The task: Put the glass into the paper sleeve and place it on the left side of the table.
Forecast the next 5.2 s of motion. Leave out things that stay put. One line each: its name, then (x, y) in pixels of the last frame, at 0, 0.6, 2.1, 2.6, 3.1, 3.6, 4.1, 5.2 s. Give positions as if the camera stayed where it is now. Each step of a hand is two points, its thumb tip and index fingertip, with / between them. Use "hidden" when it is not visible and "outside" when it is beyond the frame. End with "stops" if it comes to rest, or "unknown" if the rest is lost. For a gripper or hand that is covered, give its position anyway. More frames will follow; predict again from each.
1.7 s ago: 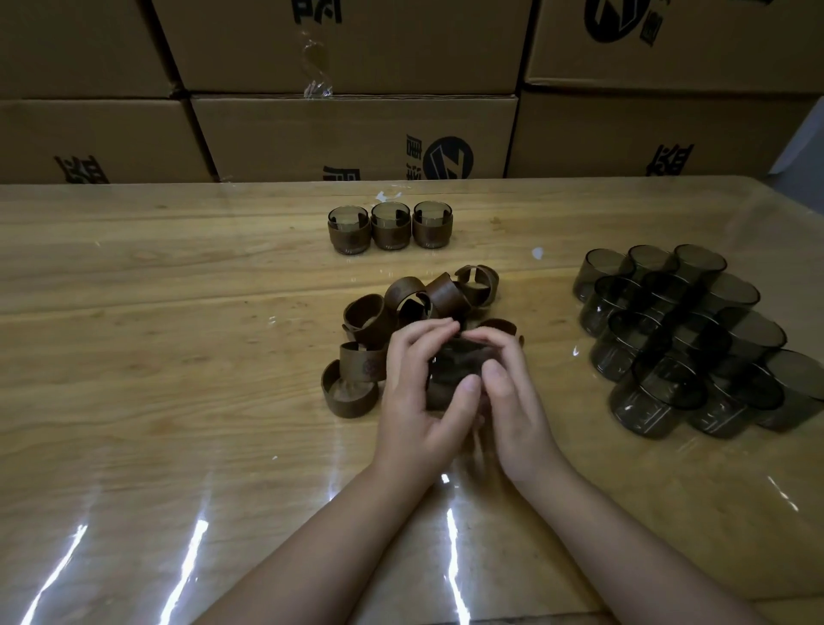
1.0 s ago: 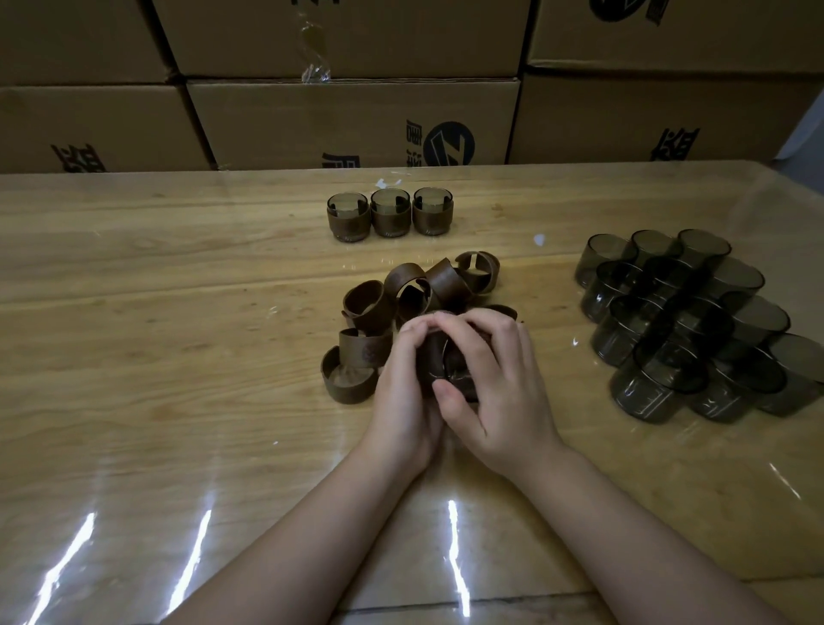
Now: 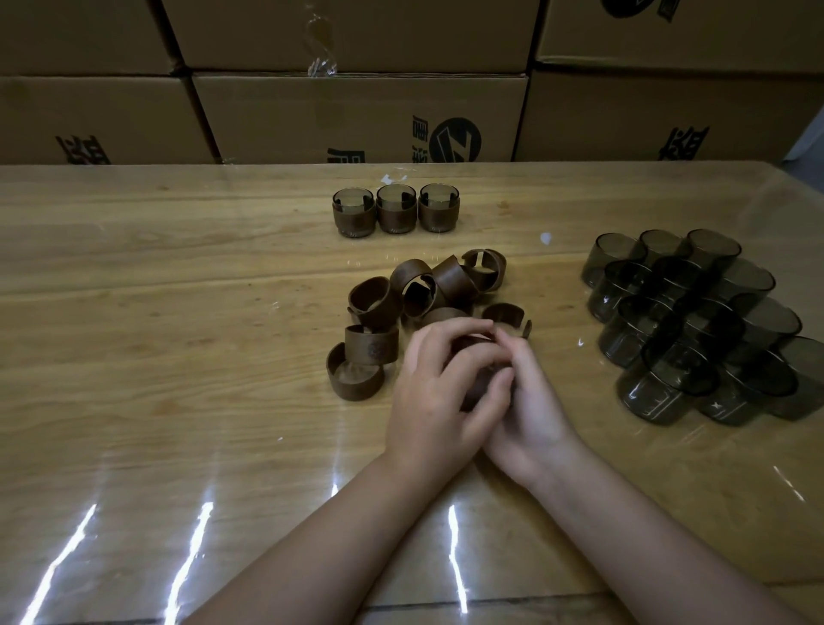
smoky glass cup: (476, 374) (483, 374) (497, 378) (478, 353) (466, 341) (470, 348) (468, 350) (486, 359)
brown paper sleeve: (506, 320) (506, 320) (515, 318) (534, 324) (518, 338) (498, 347) (479, 346) (472, 356)
left hand: (502, 361)/(504, 344) (483, 348)/(486, 304) (542, 414)/(500, 323) (515, 381)/(484, 297) (491, 360)/(460, 288) (486, 365)/(464, 302) (478, 355)/(460, 306) (485, 359)/(477, 316)
right hand: (492, 328)/(451, 328) (497, 343)/(464, 327) (519, 328)/(520, 340) (521, 340)/(537, 321) (536, 313)/(515, 297) (497, 334)/(479, 309) (516, 337)/(468, 297) (527, 323)/(482, 310)

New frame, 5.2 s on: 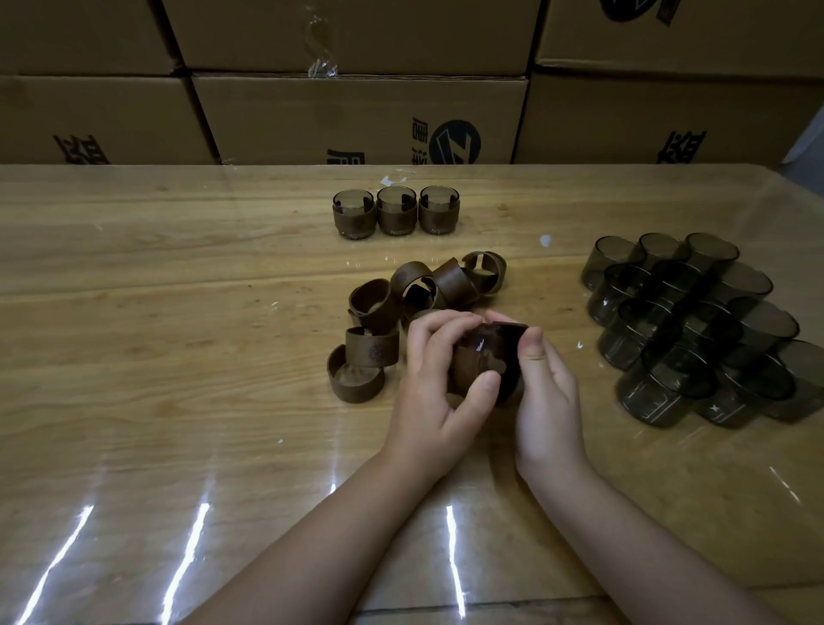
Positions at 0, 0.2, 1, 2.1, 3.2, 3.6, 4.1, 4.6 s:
smoky glass cup: (487, 362) (480, 363) (469, 348) (489, 361) (480, 399) (467, 407) stops
brown paper sleeve: (474, 360) (463, 358) (469, 350) (493, 353) (481, 392) (467, 408) stops
left hand: (487, 362)/(478, 319) (478, 349)/(467, 310) (432, 319)/(450, 310) (445, 335)/(473, 307) (475, 341)/(479, 362) (465, 338)/(457, 363) (468, 337)/(478, 362) (468, 336)/(485, 360)
right hand: (528, 326)/(483, 314) (516, 326)/(475, 310) (497, 329)/(472, 307) (513, 323)/(502, 288) (520, 324)/(493, 328) (497, 325)/(468, 334) (499, 320)/(473, 355) (494, 317)/(470, 353)

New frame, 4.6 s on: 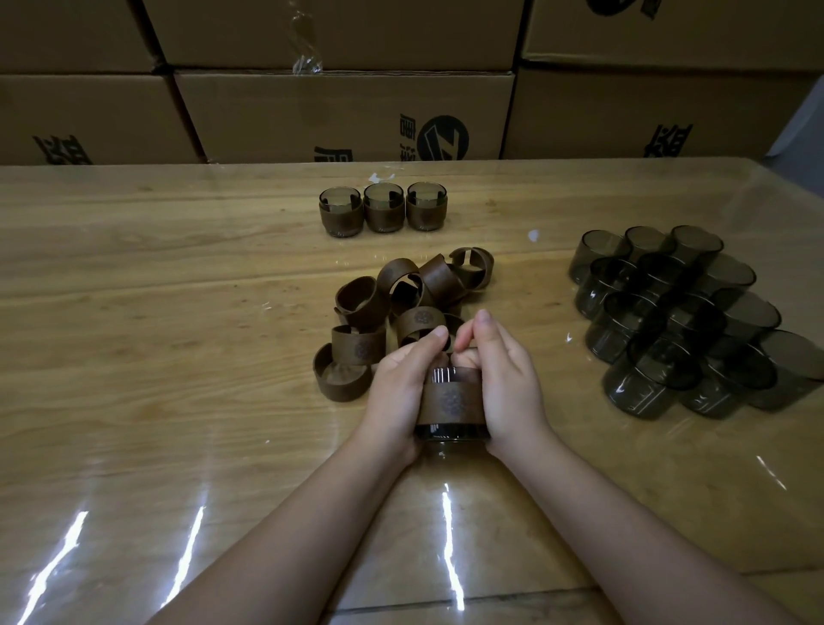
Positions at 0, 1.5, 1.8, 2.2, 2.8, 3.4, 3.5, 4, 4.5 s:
smoky glass cup: (452, 403) (487, 314) (491, 267) (493, 206) (469, 206) stops
brown paper sleeve: (452, 403) (479, 316) (486, 270) (489, 209) (467, 214) stops
left hand: (453, 332)/(470, 356) (441, 355)/(457, 321) (432, 342)/(449, 334) (438, 342)/(456, 353) (435, 338)/(456, 344) (437, 337)/(456, 342) (439, 337)/(457, 343) (437, 340)/(457, 345) (434, 334)/(455, 343)
right hand: (479, 313)/(456, 349) (490, 330)/(493, 297) (490, 284)/(502, 276) (485, 210)/(494, 212) (465, 212)/(472, 205) (467, 213)/(475, 204) (467, 213)/(475, 204) (468, 213)/(477, 203) (477, 218)/(482, 184)

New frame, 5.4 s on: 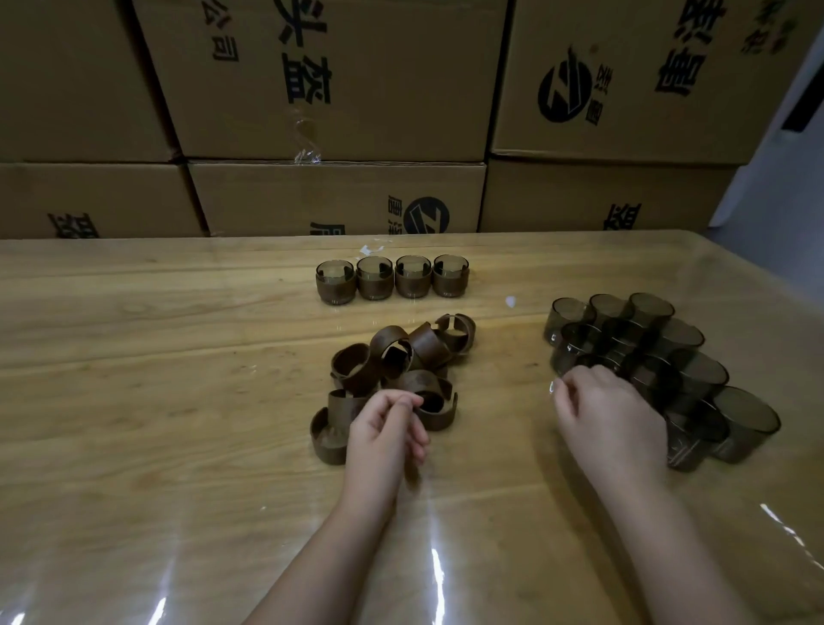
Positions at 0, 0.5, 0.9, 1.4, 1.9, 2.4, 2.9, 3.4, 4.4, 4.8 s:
smoky glass cup: (612, 438) (614, 436) (512, 431) (466, 416) (418, 385) (414, 378) (448, 398) (426, 386) (437, 396) (413, 385)
left hand: (402, 398)/(422, 406) (407, 398)/(427, 406) (434, 400)/(446, 409) (487, 452)/(452, 380) (422, 396)/(421, 382) (445, 407)/(388, 359) (444, 427)/(436, 371) (450, 415)/(405, 358) (449, 423)/(422, 363) (436, 405)/(380, 360)
right hand: (561, 384)/(565, 385) (583, 396)/(580, 386) (517, 391)/(509, 380) (505, 387)/(493, 370) (448, 421)/(451, 366) (444, 425)/(453, 367) (460, 415)/(471, 357) (467, 409)/(455, 366) (473, 402)/(458, 362) (478, 404)/(451, 374)

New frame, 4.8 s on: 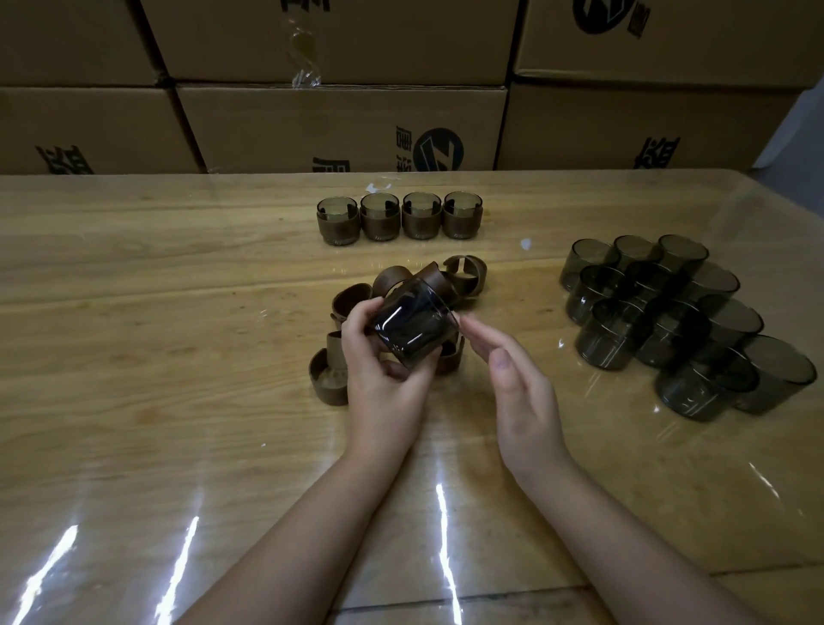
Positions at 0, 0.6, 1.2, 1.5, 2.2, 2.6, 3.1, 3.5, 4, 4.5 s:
smoky glass cup: (415, 323) (454, 353) (484, 310) (468, 317) (487, 311) (453, 337) (455, 341) (428, 355) (435, 370) (451, 372)
left hand: (440, 346)/(380, 296) (438, 384)/(440, 313) (444, 372)/(434, 290) (441, 369)/(426, 289) (450, 376)/(433, 292) (456, 368)/(423, 291) (451, 357)/(429, 301) (422, 336)/(421, 299) (413, 331)/(436, 325) (464, 362)/(454, 326)
right hand: (485, 345)/(457, 313) (469, 346)/(463, 299) (488, 333)/(515, 287) (476, 343)/(499, 293) (486, 333)/(523, 290) (449, 360)/(479, 304) (479, 342)/(460, 318) (435, 372)/(444, 311) (416, 394)/(415, 351) (469, 342)/(445, 316)

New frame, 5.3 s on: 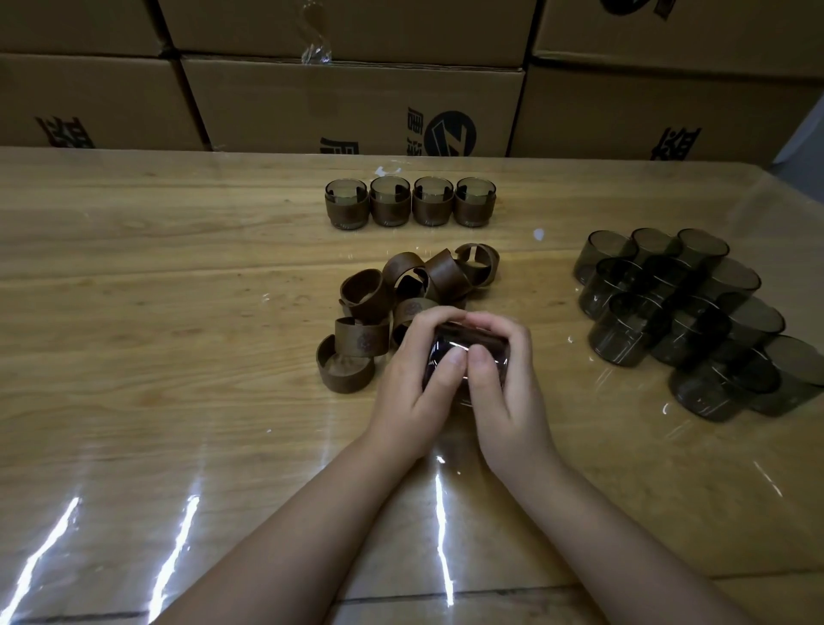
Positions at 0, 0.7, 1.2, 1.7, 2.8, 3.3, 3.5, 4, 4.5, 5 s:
smoky glass cup: (466, 363) (471, 360) (521, 337) (484, 351) (478, 360) (468, 368) stops
brown paper sleeve: (457, 340) (457, 340) (457, 340) hidden (521, 289) (498, 283) (483, 284) (504, 283) (515, 282) (495, 301)
brown paper sleeve: (415, 316) (415, 316) (415, 316) (415, 316) (508, 304) (479, 318) (465, 316) (478, 320) (468, 320) (428, 323)
left hand: (459, 335)/(466, 309) (431, 323)/(472, 373) (499, 367)/(488, 308) (513, 381)/(478, 325) (510, 385)/(472, 331) (497, 360)/(454, 300) (479, 346)/(442, 308) (467, 353)/(447, 318) (470, 353)/(442, 321) (434, 330)/(414, 286)
right hand: (473, 346)/(467, 315) (450, 361)/(450, 319) (571, 306)/(533, 292) (503, 319)/(469, 334) (522, 319)/(519, 308) (505, 331)/(499, 322) (498, 335)/(489, 321) (507, 326)/(505, 311) (527, 305)/(529, 298) (509, 322)/(511, 322)

